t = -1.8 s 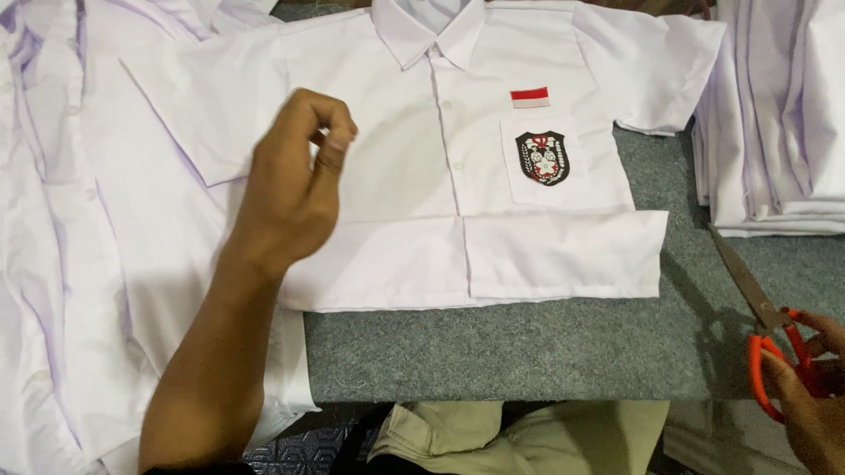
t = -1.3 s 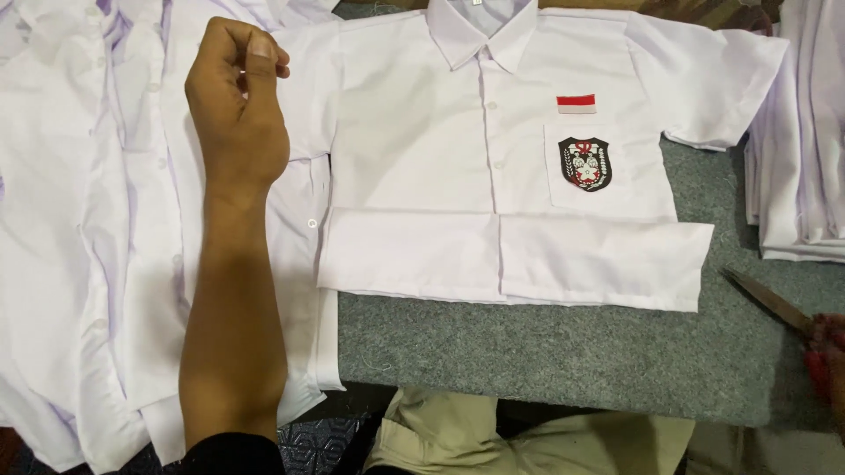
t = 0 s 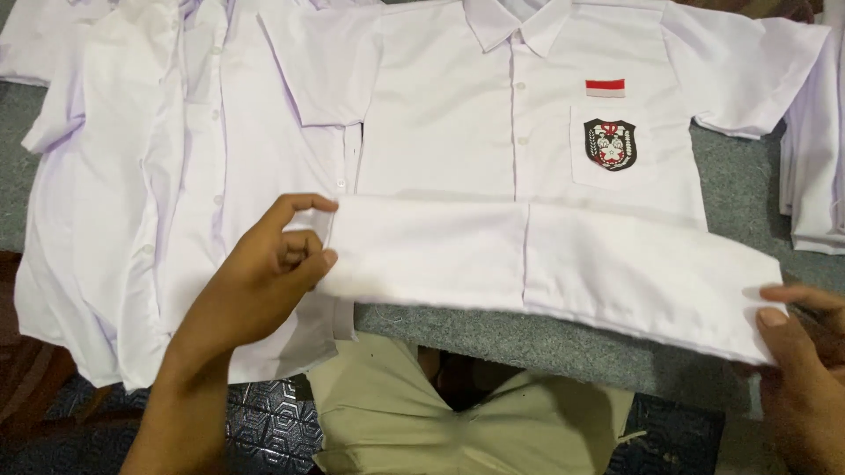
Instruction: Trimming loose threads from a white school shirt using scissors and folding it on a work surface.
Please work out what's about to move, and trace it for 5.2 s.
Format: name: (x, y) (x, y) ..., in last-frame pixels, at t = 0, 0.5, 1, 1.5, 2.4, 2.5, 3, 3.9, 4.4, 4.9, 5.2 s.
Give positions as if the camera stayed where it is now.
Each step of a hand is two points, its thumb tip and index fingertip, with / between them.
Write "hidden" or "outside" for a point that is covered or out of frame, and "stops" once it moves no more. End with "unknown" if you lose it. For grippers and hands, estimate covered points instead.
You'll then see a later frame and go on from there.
white school shirt with flag and crest patches: (523, 191) (525, 195) (525, 198) stops
left hand: (331, 253)/(338, 215) (365, 362)/(380, 343) (488, 434)/(509, 431) (443, 408)/(441, 379) (443, 425)/(443, 392) (441, 430)/(448, 391) outside (468, 166)/(463, 113) (413, 53)/(378, 21) (487, 73)/(459, 45) (519, 49)/(483, 26)
right hand: (767, 315)/(769, 297) (717, 394)/(715, 391) (584, 415)/(597, 335) (624, 432)/(607, 363) outside/(390, 450) outside/(384, 419) (508, 295)/(487, 246) (497, 187)/(492, 159) (503, 188)/(497, 156) (501, 187)/(494, 156) (494, 197)/(488, 164)

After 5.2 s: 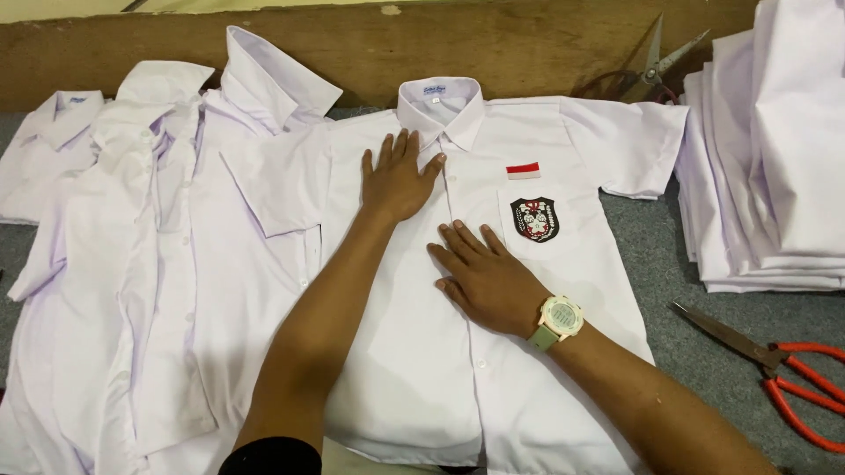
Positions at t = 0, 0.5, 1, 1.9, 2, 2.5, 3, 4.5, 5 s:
left hand: (442, 155)/(413, 136) (462, 133)/(450, 79) (487, 170)/(498, 133) (598, 297)/(604, 243) (602, 284)/(604, 227) (583, 263)/(580, 217) (523, 165)/(520, 104) (420, 127)/(421, 119) (428, 124)/(396, 119)
right hand: (436, 282)/(431, 250) (430, 294)/(430, 244) (507, 230)/(515, 197) (645, 174)/(678, 149) (645, 173)/(699, 150) (685, 167)/(669, 173) (658, 161)/(666, 143) (459, 128)/(457, 97) (450, 121)/(448, 121)

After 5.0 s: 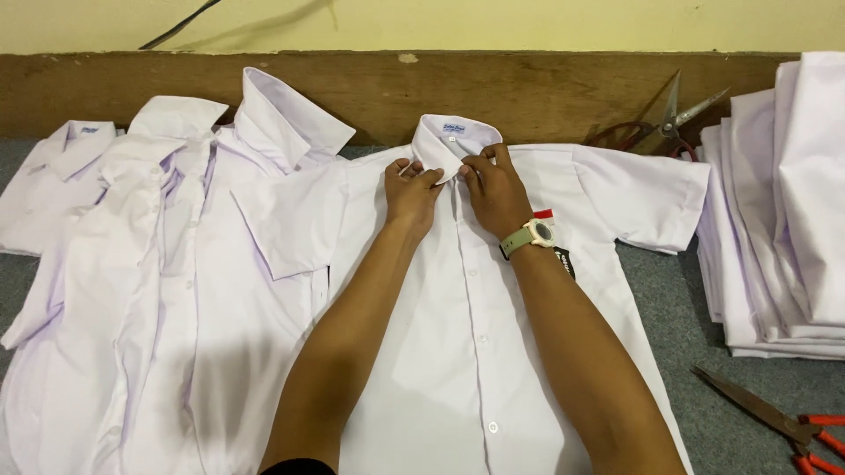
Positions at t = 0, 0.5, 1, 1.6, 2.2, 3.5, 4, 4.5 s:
left hand: (443, 169)/(411, 161) (443, 188)/(409, 150) (437, 180)/(400, 135) (398, 148)/(370, 128) (433, 146)/(423, 134) (422, 150)/(434, 153) (417, 159)/(412, 140) (436, 162)/(435, 137)
right hand: (466, 168)/(464, 166) (472, 163)/(473, 166) (472, 162)/(474, 165) (469, 165)/(471, 166) (464, 174)/(461, 158) (499, 153)/(501, 151) (517, 156)/(512, 144) (497, 167)/(512, 156)

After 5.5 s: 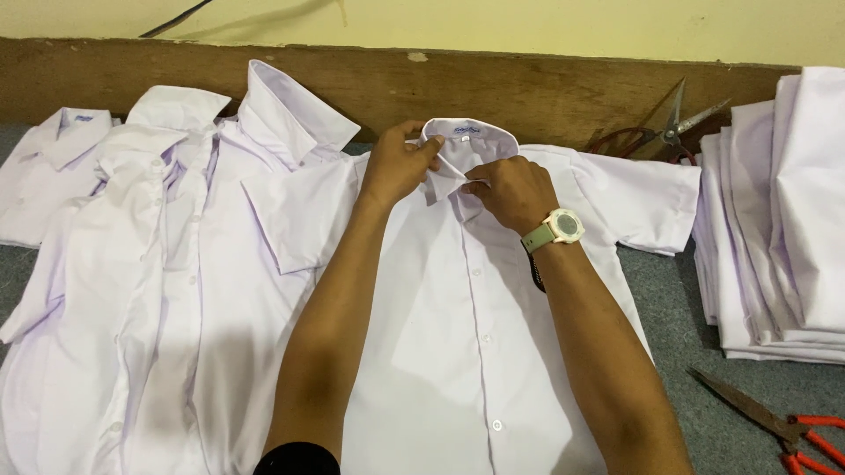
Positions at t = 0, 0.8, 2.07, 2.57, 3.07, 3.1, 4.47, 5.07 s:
white school shirt with flag and crest patches: (485, 330) (488, 331) (497, 339) (555, 139) (477, 179) (487, 223) (508, 319) (484, 319)
left hand: (440, 143)/(436, 130) (447, 140)/(434, 107) (549, 112)/(558, 115) unknown
right hand: (472, 188)/(468, 182) (658, 184)/(671, 225) outside outside outside/(810, 354) outside/(810, 354) (730, 437)/(705, 393) (335, 199)/(304, 184)

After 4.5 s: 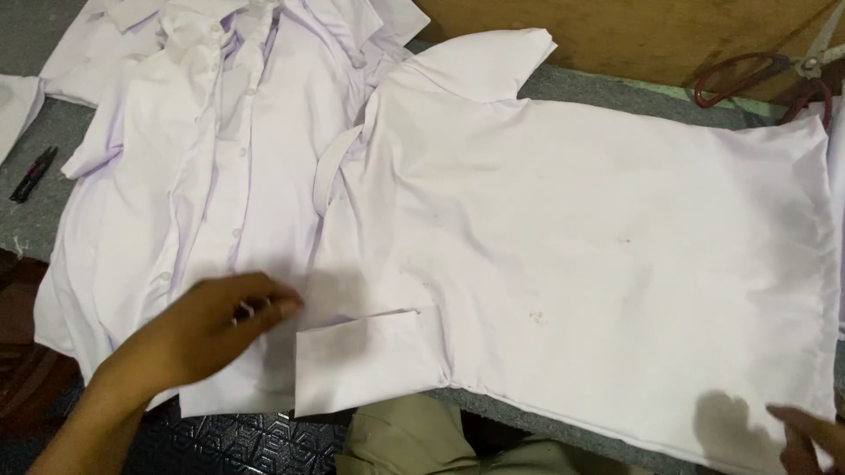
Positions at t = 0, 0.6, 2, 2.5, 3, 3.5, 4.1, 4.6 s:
white school shirt with flag and crest patches: (568, 251) (537, 247) (553, 256) stops
left hand: (290, 312)/(299, 322) (328, 263)/(299, 292) (403, 303)/(413, 244) (415, 261)/(400, 204) (376, 336)/(364, 279) (367, 366)/(338, 273) stops
right hand: (779, 422)/(761, 374) (397, 97)/(366, 77) (569, 298)/(594, 245) (571, 382)/(577, 307) (439, 275)/(438, 215) (434, 299)/(421, 248) (440, 241)/(441, 189) (430, 222)/(428, 175)

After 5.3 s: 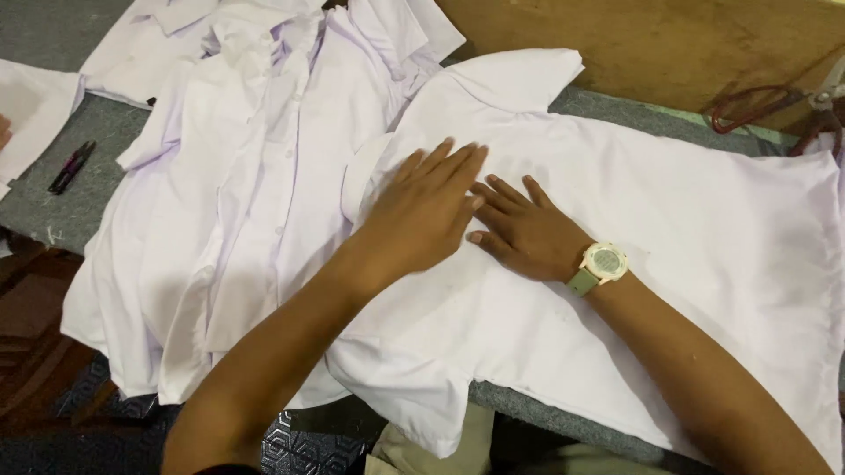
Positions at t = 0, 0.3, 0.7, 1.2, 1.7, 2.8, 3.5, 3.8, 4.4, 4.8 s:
left hand: (471, 203)/(473, 154) (483, 149)/(462, 122) (532, 135)/(511, 108) (540, 136)/(522, 97) (522, 133)/(500, 95) (536, 145)/(514, 114) (512, 137)/(519, 130) (539, 117)/(546, 120) (482, 63)/(463, 35) (489, 76)/(458, 64)
right hand: (471, 237)/(465, 197) (595, 191)/(597, 162) (611, 179)/(619, 150) (617, 173)/(629, 145) (681, 168)/(701, 150) stops

